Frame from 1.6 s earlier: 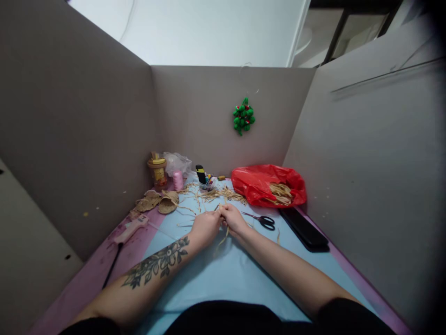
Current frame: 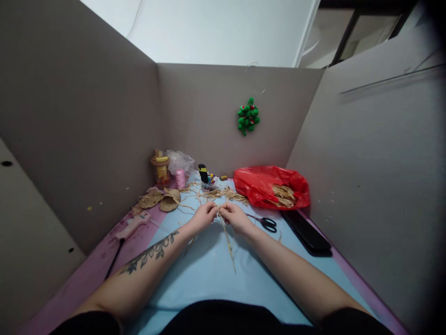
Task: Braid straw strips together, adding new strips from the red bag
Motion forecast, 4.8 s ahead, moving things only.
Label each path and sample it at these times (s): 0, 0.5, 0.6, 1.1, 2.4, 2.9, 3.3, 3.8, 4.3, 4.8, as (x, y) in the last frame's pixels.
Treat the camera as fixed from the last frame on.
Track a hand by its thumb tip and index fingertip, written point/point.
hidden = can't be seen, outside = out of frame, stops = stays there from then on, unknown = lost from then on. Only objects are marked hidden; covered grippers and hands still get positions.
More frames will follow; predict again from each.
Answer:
left hand: (218, 209)/(215, 215) (216, 206)/(213, 211) (216, 206)/(213, 211) (215, 207)/(214, 211) (217, 207)/(216, 211) (217, 209)/(215, 213) (217, 212)/(218, 212) (219, 213)/(220, 217) (222, 222)/(224, 219) (219, 214)/(221, 214)

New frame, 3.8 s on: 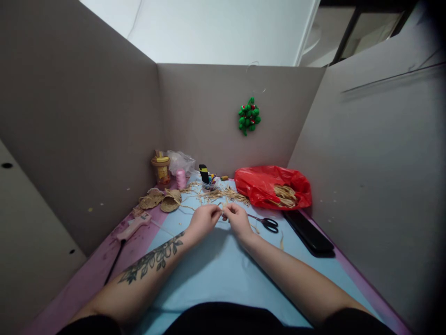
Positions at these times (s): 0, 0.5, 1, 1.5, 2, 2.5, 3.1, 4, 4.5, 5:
left hand: (221, 214)/(221, 218) (223, 223)/(226, 220) (221, 214)/(222, 214) (219, 217)/(218, 218) (223, 213)/(220, 216) (220, 208)/(216, 213) (218, 210)/(215, 213) (216, 206)/(213, 210) (218, 209)/(215, 213) (221, 213)/(217, 217)

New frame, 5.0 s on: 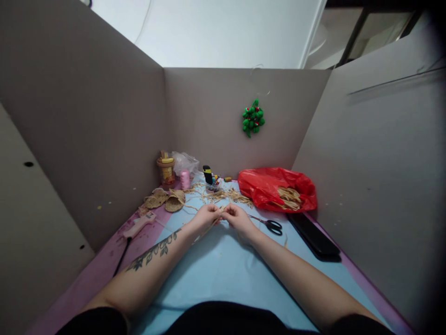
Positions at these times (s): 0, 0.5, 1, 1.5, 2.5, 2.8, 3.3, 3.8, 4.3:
left hand: (225, 213)/(220, 218) (223, 213)/(221, 215) (221, 214)/(221, 215) (227, 216)/(228, 221) (223, 219)/(223, 222) (224, 217)/(223, 220) (223, 211)/(219, 214) (220, 211)/(218, 213) (219, 209)/(214, 210)
right hand: (221, 214)/(225, 216) (223, 213)/(227, 216) (224, 215)/(228, 217) (226, 212)/(229, 216) (223, 217)/(226, 216) (223, 213)/(227, 213) (224, 212)/(227, 213) (223, 216)/(224, 220) (215, 224)/(214, 217)

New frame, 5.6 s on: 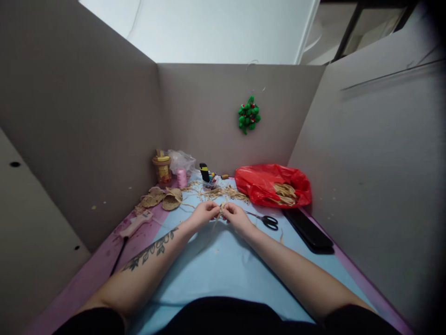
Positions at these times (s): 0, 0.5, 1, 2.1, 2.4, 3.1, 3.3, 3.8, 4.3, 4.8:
bunch of tan straw strips: (222, 210) (221, 212) (224, 214) (251, 189) (230, 204) (219, 212) stops
left hand: (220, 210)/(220, 213) (221, 212)/(220, 213) (223, 217)/(224, 221) (223, 219)/(224, 215) (218, 202)/(223, 209) (218, 202)/(216, 199) (216, 203)/(215, 202) (217, 202)/(213, 201) (218, 205)/(217, 203) (219, 212)/(218, 209)
right hand: (221, 211)/(224, 214) (224, 211)/(225, 214) (223, 213)/(226, 216) (256, 185)/(257, 188) (230, 204)/(232, 207) (222, 218)/(223, 221) stops

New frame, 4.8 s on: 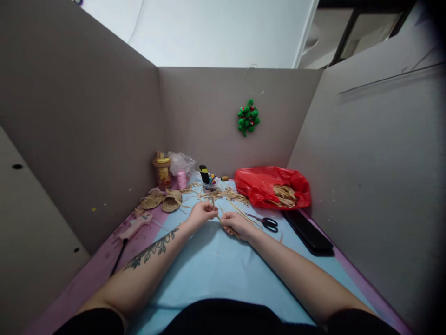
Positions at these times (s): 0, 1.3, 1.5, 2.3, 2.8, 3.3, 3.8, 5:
bunch of tan straw strips: (219, 217) (223, 214) (222, 214) (220, 213) (217, 212) (222, 212) (223, 214) (230, 214)
left hand: (219, 214)/(218, 211) (226, 217)/(222, 218) (226, 216)/(221, 220) (220, 212)/(217, 214) (219, 209)/(216, 211) (221, 212)/(219, 215) (221, 213)/(221, 213) (227, 224)/(231, 212)
right hand: (222, 223)/(224, 224) (223, 214)/(225, 216) (222, 214)/(225, 216) (221, 216)/(223, 219) (219, 219)/(215, 219) (221, 214)/(223, 215) (224, 212)/(229, 216) (228, 209)/(231, 211)

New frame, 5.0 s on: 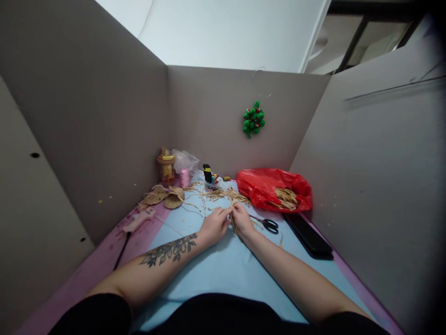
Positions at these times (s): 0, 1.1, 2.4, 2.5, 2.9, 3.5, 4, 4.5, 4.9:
bunch of tan straw strips: (231, 213) (224, 214) (222, 196) (219, 193) (224, 195) (231, 218) stops
left hand: (228, 222)/(233, 211) (224, 214)/(222, 219) (207, 194)/(207, 200) (203, 190)/(204, 195) (215, 188)/(215, 194) (229, 209)/(227, 214) stops
right hand: (230, 208)/(233, 211) (223, 213)/(226, 214) (242, 200)/(242, 202) (242, 199)/(242, 201) (223, 214)/(222, 216) (230, 212)/(231, 213) (232, 212)/(233, 215) (231, 213)/(228, 210) (231, 211)/(229, 212)

